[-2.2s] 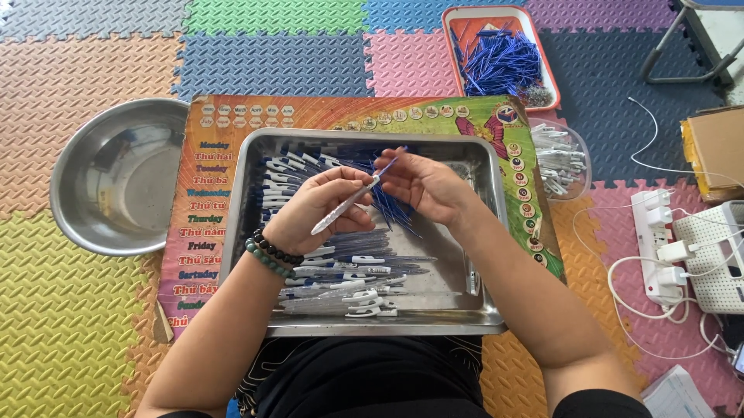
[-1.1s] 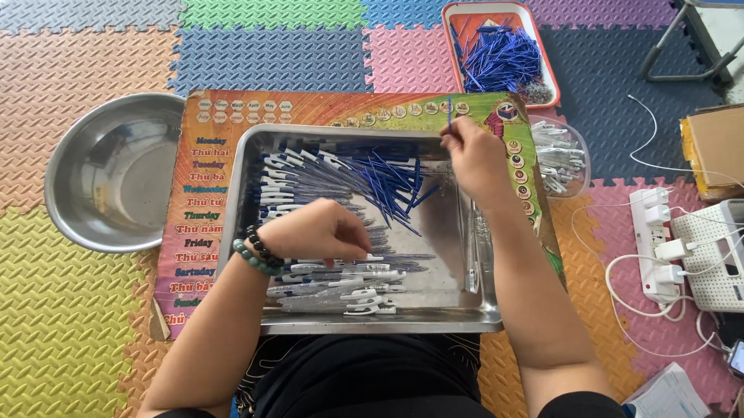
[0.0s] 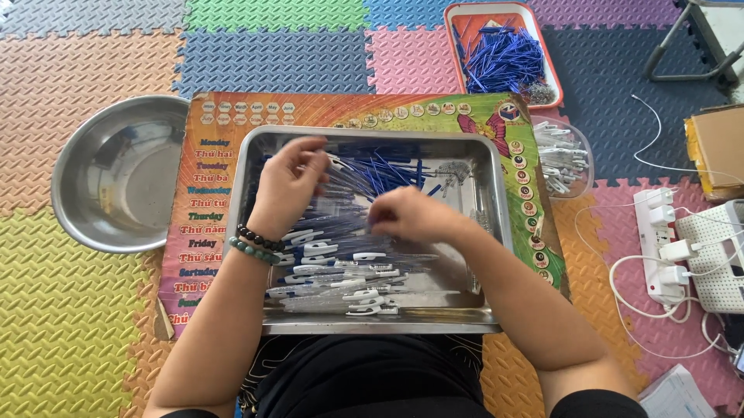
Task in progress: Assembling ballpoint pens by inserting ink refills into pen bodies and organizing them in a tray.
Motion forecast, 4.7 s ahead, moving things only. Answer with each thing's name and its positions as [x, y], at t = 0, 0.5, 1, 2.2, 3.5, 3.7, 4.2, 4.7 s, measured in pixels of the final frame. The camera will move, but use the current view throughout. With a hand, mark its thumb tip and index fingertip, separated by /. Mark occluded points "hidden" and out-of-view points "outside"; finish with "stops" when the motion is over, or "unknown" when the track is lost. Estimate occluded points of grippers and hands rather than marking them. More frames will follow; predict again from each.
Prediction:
blue ink refill: hidden [404, 145] [412, 156] [424, 155] [406, 167] [408, 165] hidden hidden
clear pen with white clip: [346, 174] [347, 181] [370, 196] [374, 198] [389, 229] [385, 232] [384, 223] [374, 211]
left hand: [322, 154]/[325, 143] [348, 168]/[346, 142] [375, 207]/[362, 150] [381, 202]/[363, 158] [392, 233]/[396, 191] [388, 235]/[394, 183] [389, 222]/[388, 171] [377, 190]/[384, 181]
right hand: [376, 233]/[374, 228] [391, 163]/[389, 171] [379, 174]/[384, 167] [395, 171]/[398, 157] [415, 141]/[402, 147] [420, 140]/[404, 144] [392, 163]/[397, 154] [386, 174]/[379, 176]

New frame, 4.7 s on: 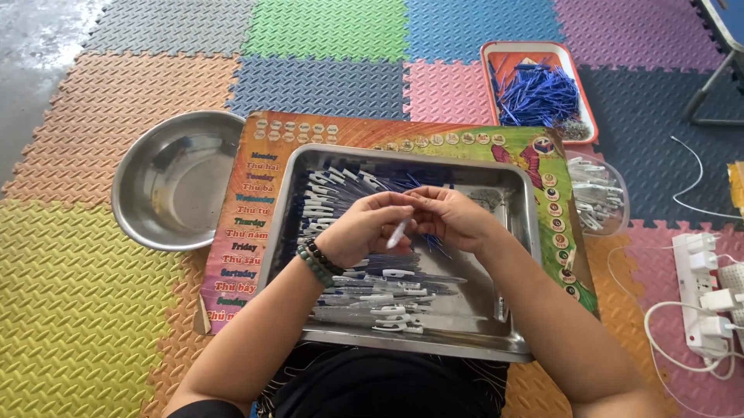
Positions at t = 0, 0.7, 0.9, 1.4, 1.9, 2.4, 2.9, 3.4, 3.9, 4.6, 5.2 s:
blue ink refill: hidden [432, 184] [430, 189] [476, 159] hidden hidden hidden [438, 171] [438, 182] [427, 205] hidden
clear pen with white clip: [400, 230] [378, 230] [377, 221] [397, 247] [374, 288] hidden hidden hidden hidden hidden hidden
clear pen with white clip: hidden hidden hidden hidden hidden [387, 200] [378, 189] [399, 214] [401, 215] [400, 214] [402, 227]
left hand: [405, 210]/[412, 202] [392, 204]/[403, 194] [392, 200]/[404, 195] [403, 240]/[411, 234] [394, 285]/[396, 279] [371, 181]/[372, 176] [376, 178]/[368, 160] [400, 215]/[399, 176] [405, 215]/[401, 177] [402, 212]/[395, 177] [410, 223]/[406, 196]
right hand: [414, 195]/[406, 196] [445, 172]/[433, 176] [440, 178]/[432, 185] [462, 168]/[464, 175] [429, 229]/[428, 224] [415, 247]/[413, 244] [414, 213]/[418, 217] [415, 185]/[420, 178] [407, 199]/[414, 192] [405, 203]/[403, 201] [423, 176]/[418, 195]

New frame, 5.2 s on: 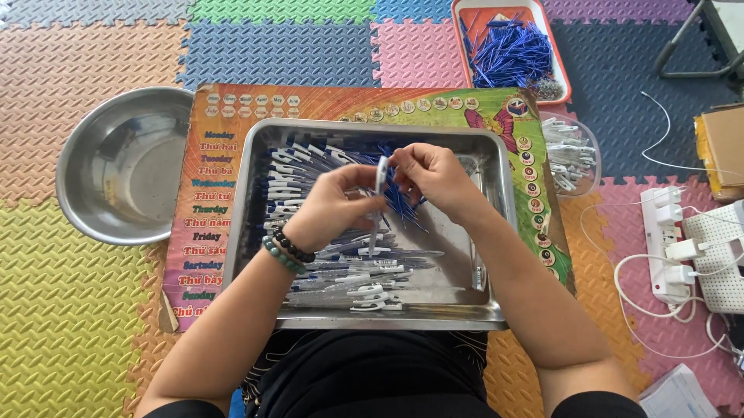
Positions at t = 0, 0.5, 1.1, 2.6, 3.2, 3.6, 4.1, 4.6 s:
blue ink refill: hidden hidden hidden hidden [393, 159] [401, 156] [450, 126] hidden
clear pen with white clip: [378, 206] [383, 213] [383, 215] [348, 192] [335, 202] [348, 212] [352, 250] [359, 278]
left hand: [385, 200]/[380, 172] [389, 212]/[390, 185] [386, 213]/[389, 186] [359, 178]/[371, 178] [352, 175]/[365, 171] [363, 185]/[374, 180] [363, 254]/[370, 245] [355, 274]/[364, 264]
right hand: [396, 150]/[393, 170] [399, 153]/[399, 163] [401, 151]/[397, 153] [381, 177]/[372, 171] [401, 149]/[388, 146] [406, 147]/[397, 152] [439, 146]/[444, 150] [424, 208]/[420, 202]

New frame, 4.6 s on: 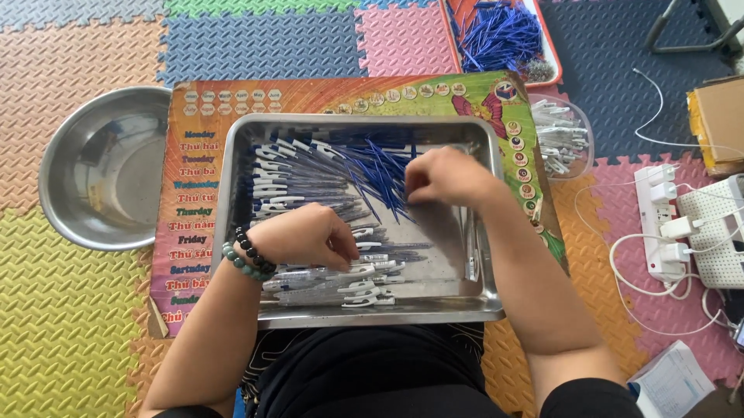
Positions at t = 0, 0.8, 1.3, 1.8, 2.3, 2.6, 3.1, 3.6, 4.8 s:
blue ink refill: hidden hidden [385, 140] [408, 136] [404, 146] [400, 151] [422, 136] [427, 134] [416, 142]
clear pen with white clip: hidden [354, 180] [352, 171] [356, 175] [358, 175] [359, 174] [369, 189] [374, 206] [357, 210]
left hand: [344, 268]/[353, 258] [298, 128]/[327, 141] [345, 161]/[350, 144] [354, 173]/[359, 142] [354, 173]/[358, 139] [356, 173]/[355, 137] [366, 186]/[373, 158] [373, 200]/[384, 174] [358, 199]/[365, 150]
right hand: [413, 198]/[408, 192] [398, 219]/[394, 211] [384, 180]/[385, 180] [370, 157]/[376, 149] [360, 163]/[367, 158] [361, 162]/[366, 158] [381, 143]/[379, 143] [391, 138]/[385, 146] [373, 170]/[377, 151]

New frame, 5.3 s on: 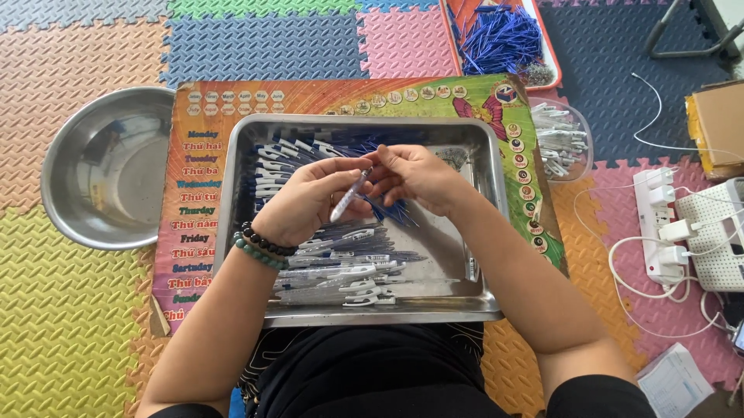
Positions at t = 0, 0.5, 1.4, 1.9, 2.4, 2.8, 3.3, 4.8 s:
blue ink refill: [400, 149] [380, 157] [460, 110] [433, 138] [410, 166] [390, 190] [362, 223] hidden
clear pen with white clip: [350, 195] [344, 200] [351, 272] [349, 270] [349, 270] hidden hidden hidden
clear pen with white clip: hidden hidden hidden hidden hidden [339, 237] [295, 263] hidden
left hand: [354, 173]/[366, 160] [350, 172]/[362, 161] [345, 279]/[357, 264] [324, 190]/[330, 186] [336, 215]/[339, 209] [326, 196]/[331, 197] [331, 208]/[334, 208] [344, 295]/[352, 263]
right hand: [381, 143]/[366, 159] [392, 142]/[378, 148] [456, 127]/[459, 129] [440, 165]/[443, 162] [386, 191]/[387, 183] [377, 233]/[378, 221] [391, 247]/[391, 238] [367, 257]/[369, 248]

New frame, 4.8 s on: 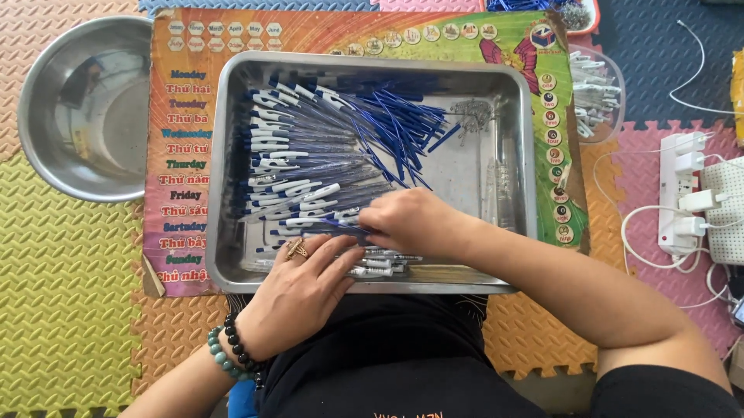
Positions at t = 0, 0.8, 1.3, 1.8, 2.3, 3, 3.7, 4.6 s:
blue ink refill: hidden [387, 155] [372, 174] [352, 194] [325, 213] [358, 195] [433, 68] [422, 99]
clear pen with white clip: hidden hidden hidden hidden [311, 231] [286, 248] [362, 143] [371, 141]
left hand: [350, 280]/[359, 247] [332, 218]/[334, 213] [312, 231]/[335, 210] [302, 263]/[335, 239] [248, 242]/[266, 228] [230, 278]/[232, 256] [358, 111]/[356, 78] [366, 138]/[366, 88]
right hand: [373, 236]/[376, 226] [410, 172]/[410, 159] [393, 192]/[390, 179] [376, 206]/[376, 197] [351, 217]/[354, 211] [386, 206]/[385, 199] [406, 85]/[407, 80] [382, 119]/[387, 111]

